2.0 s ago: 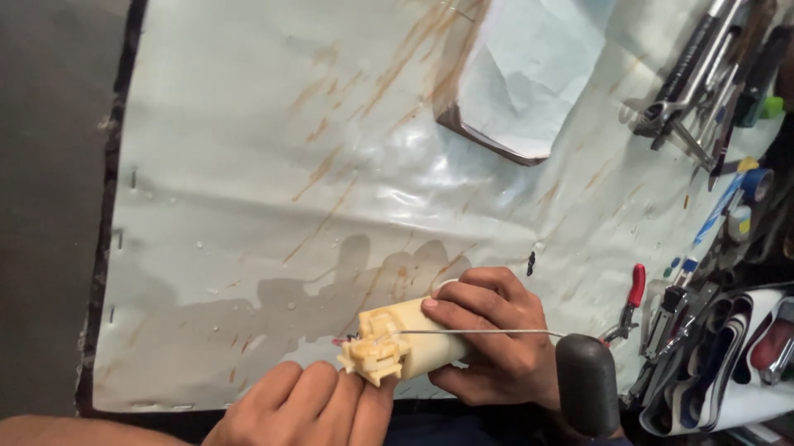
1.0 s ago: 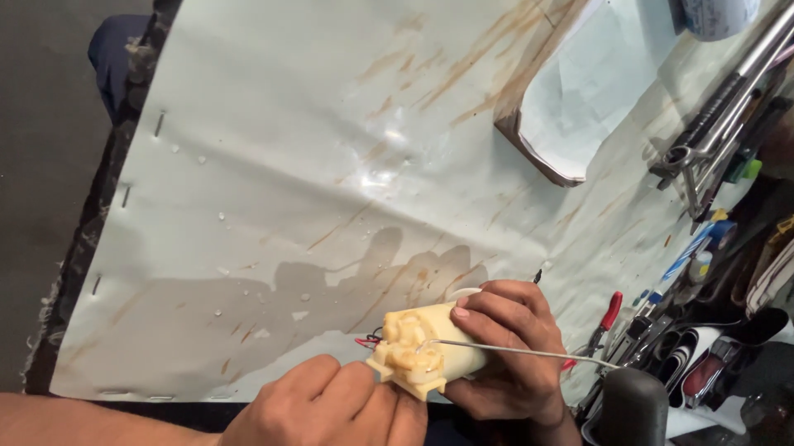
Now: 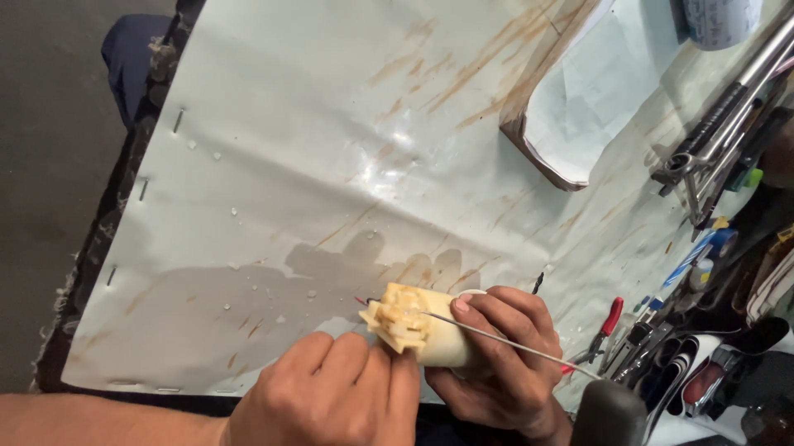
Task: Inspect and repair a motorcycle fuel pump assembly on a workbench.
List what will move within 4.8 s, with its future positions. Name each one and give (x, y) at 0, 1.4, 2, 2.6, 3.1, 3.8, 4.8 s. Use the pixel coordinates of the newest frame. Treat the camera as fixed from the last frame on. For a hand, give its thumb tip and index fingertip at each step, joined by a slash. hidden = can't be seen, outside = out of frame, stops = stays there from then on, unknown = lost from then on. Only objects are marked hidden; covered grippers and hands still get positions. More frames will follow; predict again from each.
cream fuel pump assembly with black float: (428, 327) (435, 320) (457, 320) (451, 327) stops
left hand: (379, 337)/(356, 372) (408, 329)/(398, 332) (419, 339)/(422, 325) (436, 350)/(427, 334) (436, 352)/(425, 346) (435, 346)/(426, 335) (431, 351)/(422, 345)
right hand: (439, 345)/(459, 301) (440, 345)/(463, 291) (446, 338)/(482, 291) (431, 338)/(482, 308) stops

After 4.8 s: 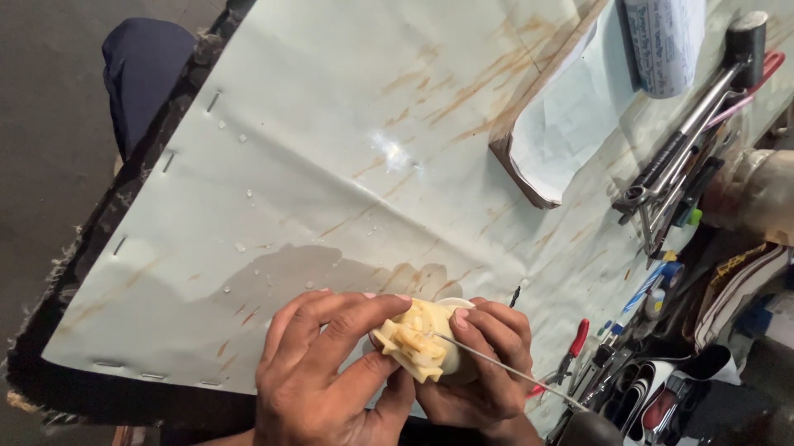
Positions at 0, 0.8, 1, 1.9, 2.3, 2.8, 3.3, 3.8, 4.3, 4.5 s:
cream fuel pump assembly with black float: (426, 337) (400, 338) (405, 337) (406, 328) (406, 321) stops
left hand: (405, 354)/(396, 347) (368, 345)/(362, 320) (367, 371)/(379, 330) (372, 423)/(369, 317) (386, 413)/(380, 305) (391, 404)/(374, 296) (398, 366)/(367, 364) (396, 357)/(360, 358) (392, 353)/(354, 361) (393, 352)/(351, 360)
right hand: (407, 347)/(455, 317) (389, 344)/(432, 320) (392, 347)/(435, 319) (391, 338)/(437, 308) (389, 337)/(436, 305) (391, 336)/(437, 300) (377, 336)/(439, 299) (387, 329)/(437, 299) stops

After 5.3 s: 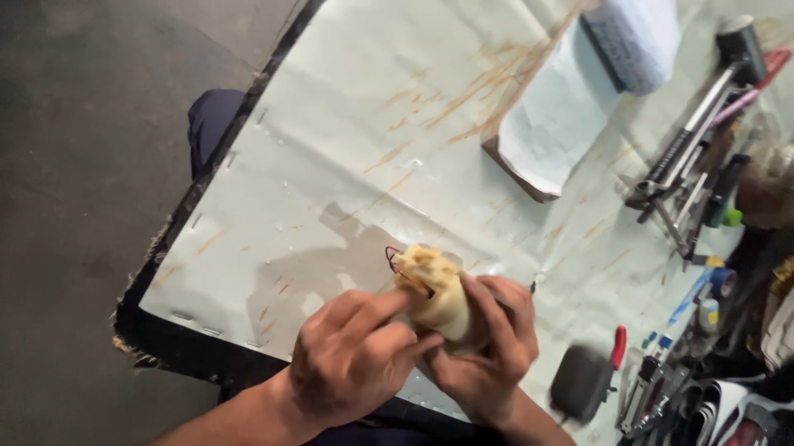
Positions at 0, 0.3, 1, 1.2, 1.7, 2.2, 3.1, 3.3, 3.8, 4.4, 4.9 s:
cream fuel pump assembly with black float: (439, 301) (441, 324) (416, 315) (417, 292) (458, 320) (475, 311) (453, 319) (453, 319) (460, 302) (461, 318) (465, 325)
left hand: (433, 332)/(396, 331) (440, 404)/(413, 273) (403, 386)/(419, 297) (408, 310)/(428, 275) (476, 277)/(499, 289) (472, 370)/(490, 291) (452, 340)/(501, 281) (456, 340)/(495, 281) (458, 340)/(498, 266) (458, 348)/(505, 284) (463, 355)/(507, 289)
right hand: (418, 320)/(469, 276) (430, 373)/(435, 293) outside/(500, 322) outside outside (615, 385)/(586, 290) outside/(653, 392) outside (543, 445)/outside (620, 397)/(613, 355) (595, 358)/(563, 300)

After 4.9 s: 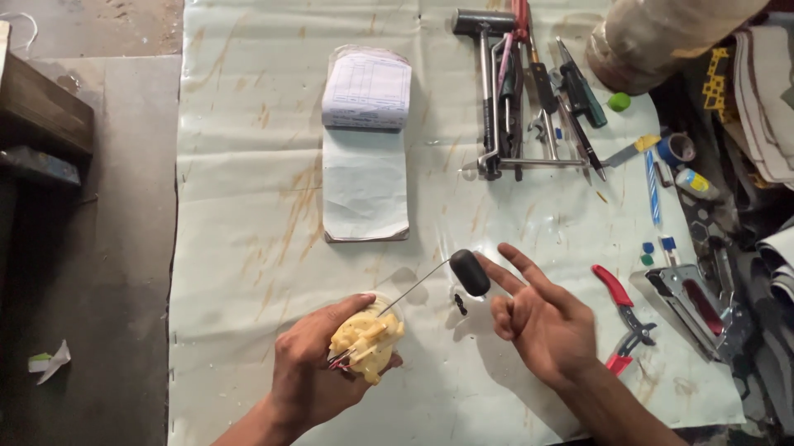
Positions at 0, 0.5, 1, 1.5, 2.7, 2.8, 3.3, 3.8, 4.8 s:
cream fuel pump assembly with black float: (366, 339) (368, 342) (365, 343) (359, 343) (367, 337) (374, 337) (387, 344) (401, 346) (417, 373)
left hand: (398, 359)/(368, 296) (397, 362)/(368, 302) (395, 363)/(368, 302) (390, 366)/(360, 305) (380, 376)/(361, 308) (382, 378)/(364, 310) (386, 367)/(383, 320) (348, 346)/(371, 314) (365, 391)/(400, 346)
right hand: (537, 279)/(501, 252) (545, 289)/(482, 269) (532, 282)/(490, 260) (589, 283)/(541, 268) (438, 394)/(420, 320) (431, 384)/(416, 324) (458, 350)/(421, 310) (456, 324)/(418, 322) (460, 354)/(436, 337)

